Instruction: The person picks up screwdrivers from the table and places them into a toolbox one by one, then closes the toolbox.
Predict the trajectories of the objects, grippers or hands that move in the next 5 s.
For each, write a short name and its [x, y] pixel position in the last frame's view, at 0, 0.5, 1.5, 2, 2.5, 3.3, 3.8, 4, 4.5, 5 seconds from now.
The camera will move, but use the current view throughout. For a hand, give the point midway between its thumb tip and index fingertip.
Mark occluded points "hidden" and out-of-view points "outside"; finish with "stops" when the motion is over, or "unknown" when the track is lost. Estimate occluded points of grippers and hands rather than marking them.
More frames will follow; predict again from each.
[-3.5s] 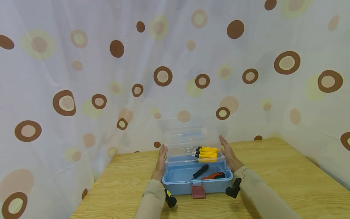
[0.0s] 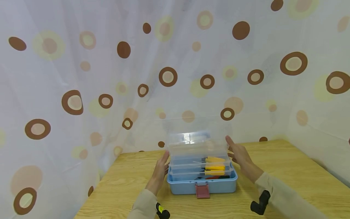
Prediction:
left hand: [174, 148] [172, 152] [172, 157] [172, 162] [173, 166] [173, 169] [173, 169] [173, 169] [170, 162] [184, 158]
right hand: [231, 140] [231, 144] [233, 151] [233, 156] [233, 160] [233, 162] [233, 163] [233, 163] [236, 162] [228, 175]

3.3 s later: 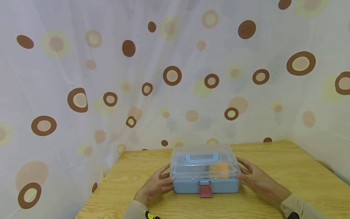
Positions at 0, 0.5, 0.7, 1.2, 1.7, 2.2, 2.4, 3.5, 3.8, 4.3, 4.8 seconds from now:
left hand: [176, 168] [176, 169] [176, 169] [173, 161] [188, 157] [202, 167] [203, 171] [203, 175] [203, 170] stops
right hand: [237, 163] [237, 163] [237, 164] [240, 163] [232, 175] [218, 192] [215, 193] [211, 189] [211, 187] [212, 188] [213, 190]

